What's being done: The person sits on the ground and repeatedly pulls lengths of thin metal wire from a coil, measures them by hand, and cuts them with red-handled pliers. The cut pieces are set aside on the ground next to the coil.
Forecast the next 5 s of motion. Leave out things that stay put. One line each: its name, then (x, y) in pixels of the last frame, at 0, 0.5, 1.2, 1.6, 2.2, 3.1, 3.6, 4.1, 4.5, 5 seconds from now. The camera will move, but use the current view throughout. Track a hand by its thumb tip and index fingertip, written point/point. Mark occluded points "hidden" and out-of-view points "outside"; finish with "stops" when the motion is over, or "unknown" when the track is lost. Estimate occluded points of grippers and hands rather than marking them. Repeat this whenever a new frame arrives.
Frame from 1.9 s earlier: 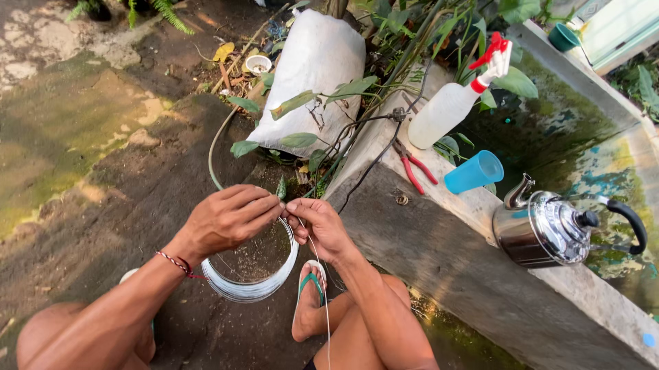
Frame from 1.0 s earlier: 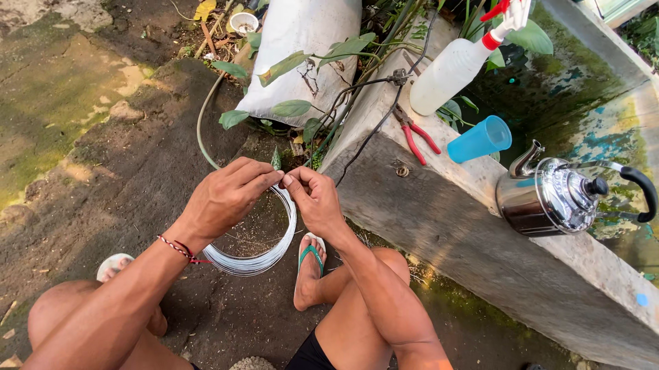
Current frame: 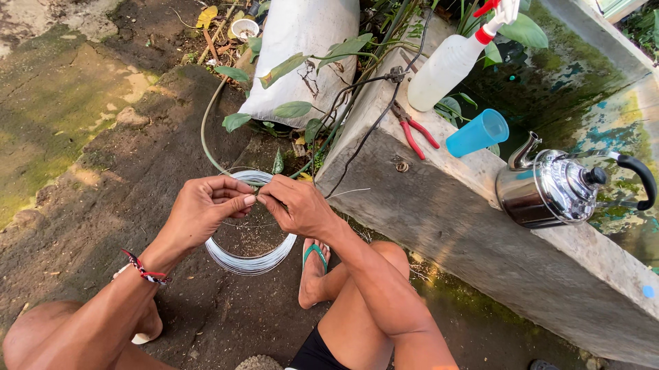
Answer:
red-handled pliers: (408, 125) (408, 125) (408, 125) (408, 125) (408, 125) (408, 125) (408, 125) (408, 125) (402, 121) (374, 155)
bunch of thin wire strands: (256, 196) (258, 207) (263, 197) (250, 185) (196, 164) (186, 159) (200, 161) (193, 192) (181, 201) (172, 204)
left hand: (249, 199)/(252, 195) (250, 208)/(252, 210) (250, 203)/(258, 195) (204, 186)/(217, 176) (106, 147)/(104, 139) (93, 137)/(85, 132) (159, 159)/(175, 130) (261, 201)/(264, 192) (250, 186)/(247, 180) (244, 183)/(238, 177)
right hand: (260, 199)/(264, 195) (262, 211)/(265, 204) (264, 199)/(269, 202) (288, 190)/(288, 192) (290, 189)/(290, 193) (283, 193)/(277, 187) (283, 195)/(276, 188) (282, 201)/(278, 192) (406, 126)/(417, 112) (365, 143)/(369, 158)

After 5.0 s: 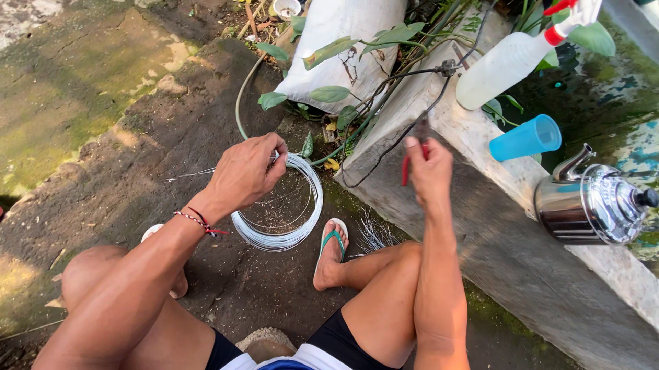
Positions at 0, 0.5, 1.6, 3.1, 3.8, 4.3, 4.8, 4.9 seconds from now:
red-handled pliers: (419, 147) (323, 176) (302, 184) (309, 179) (307, 181) (317, 179) (318, 183) (319, 185)
bunch of thin wire strands: (212, 171) (263, 148) (283, 165) (289, 169) (296, 169) (306, 171) (303, 171) (300, 169)
left hand: (283, 159)/(278, 152) (277, 149)/(275, 143) (294, 167)/(290, 161) (299, 170)/(296, 165) (303, 172)/(301, 171) (307, 174)/(306, 177) (309, 172)/(310, 173) (308, 169)/(309, 172)
right hand: (407, 134)/(408, 149) (320, 186)/(302, 184) (303, 199)/(284, 199) (289, 181)/(298, 205) (291, 179)/(292, 195) (298, 181)/(300, 195) (312, 197)/(304, 169) (311, 200)/(297, 181)

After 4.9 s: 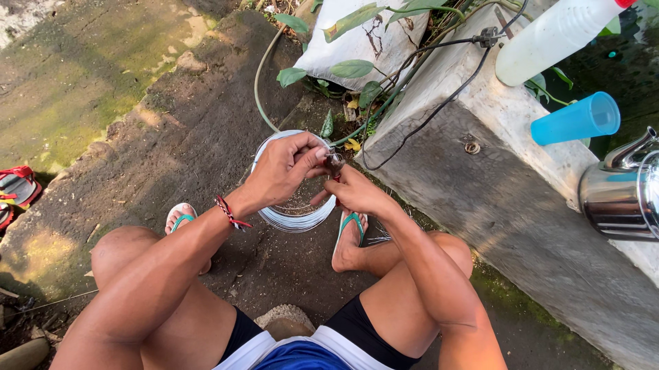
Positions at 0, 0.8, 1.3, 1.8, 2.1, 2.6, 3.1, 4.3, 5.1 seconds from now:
red-handled pliers: (336, 169) (370, 151) (491, 84) (498, 99) stops
bunch of thin wire strands: (315, 151) (287, 125) (293, 133) (310, 141) (309, 140) (313, 155) (323, 148) (312, 149) (315, 143)
left hand: (324, 152)/(324, 154) (301, 131)/(303, 137) (310, 144)/(310, 147) (311, 144)/(312, 142) (306, 142)/(305, 141) (308, 158)/(304, 161) (325, 155)/(322, 144) (308, 148)/(306, 148) (309, 134)/(308, 132)
right hand: (327, 183)/(313, 163) (364, 162)/(363, 153) (483, 95)/(507, 71) (320, 144)/(318, 134) (317, 142)/(318, 136) (321, 159)/(322, 158) (331, 135)/(330, 139) (322, 170)/(319, 174) (324, 155)/(321, 159)

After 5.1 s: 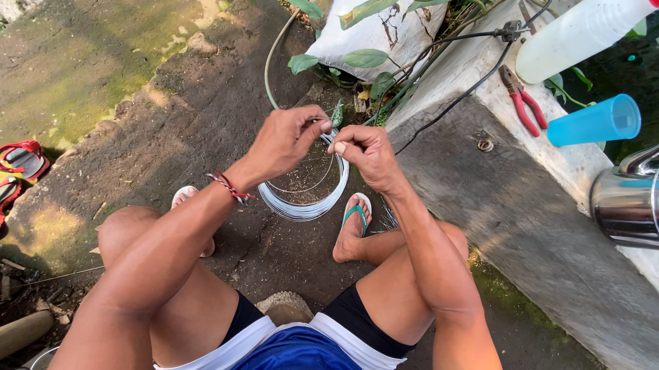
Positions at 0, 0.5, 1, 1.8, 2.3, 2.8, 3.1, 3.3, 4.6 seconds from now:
bunch of thin wire strands: (329, 132) (344, 147) (330, 132) (327, 136) (304, 107) (324, 152) (301, 134) (269, 108) (218, 113)
left hand: (324, 122)/(324, 120) (339, 149)/(339, 141) (323, 121)/(321, 122) (326, 128)/(325, 127) (304, 117)/(300, 122) (316, 161)/(320, 166) (302, 146)/(296, 158) (271, 125)/(274, 144) (248, 65)/(266, 87)
right hand: (338, 145)/(335, 149) (346, 122)/(345, 125) (339, 138)/(335, 140) (337, 144)/(334, 145) (349, 122)/(344, 121) (357, 136)/(349, 133) (378, 124)/(362, 113) (360, 117)/(350, 116) (316, 75)/(304, 84)

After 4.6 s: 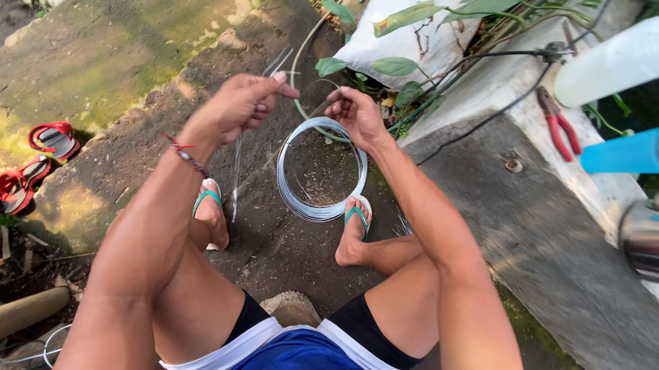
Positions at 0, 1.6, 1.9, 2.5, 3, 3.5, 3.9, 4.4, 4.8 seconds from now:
bunch of thin wire strands: (247, 118) (258, 149) (293, 180) (358, 236) (304, 162) (269, 102) (310, 100) (300, 109) (298, 111)
left hand: (283, 76)/(297, 97) (250, 58)/(254, 49) unknown
right hand: (345, 87)/(332, 94) (281, 217)/(262, 198) (318, 186)/(320, 125) (456, 93)/(437, 76) (542, 86)/(536, 66) (612, 106)/(607, 88) (333, 122)/(319, 121) (320, 133)/(310, 140) (324, 133)/(316, 139)

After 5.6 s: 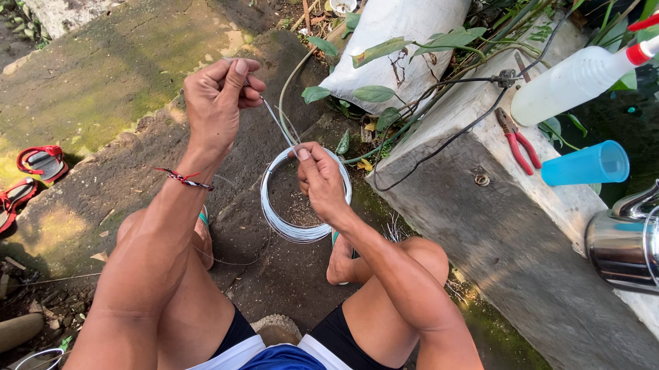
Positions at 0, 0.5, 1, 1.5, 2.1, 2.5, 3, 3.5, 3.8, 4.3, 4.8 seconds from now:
bunch of thin wire strands: (278, 123) (275, 121) (296, 148) (307, 139) (297, 152) (290, 162) (278, 173) (262, 150) (244, 143) (214, 143) (272, 141)
left hand: (242, 62)/(257, 67) (242, 69)/(255, 66) (298, 119)/(308, 117) (303, 122)/(316, 123) (302, 123)/(318, 127) (302, 120)/(317, 126) (280, 95)/(297, 96) (194, 52)/(211, 46) (157, 35)/(176, 27) (108, 21)/(125, 17) (191, 53)/(157, 29)
right hand: (303, 152)/(291, 158) (315, 150)/(304, 155) (330, 150)/(321, 145) (310, 159)/(304, 147) (299, 168)/(298, 163) (291, 176)/(283, 182) (282, 184)/(264, 183) (277, 175)/(268, 171) (254, 160)/(241, 171) (236, 165)/(236, 170) (285, 162)/(281, 173)

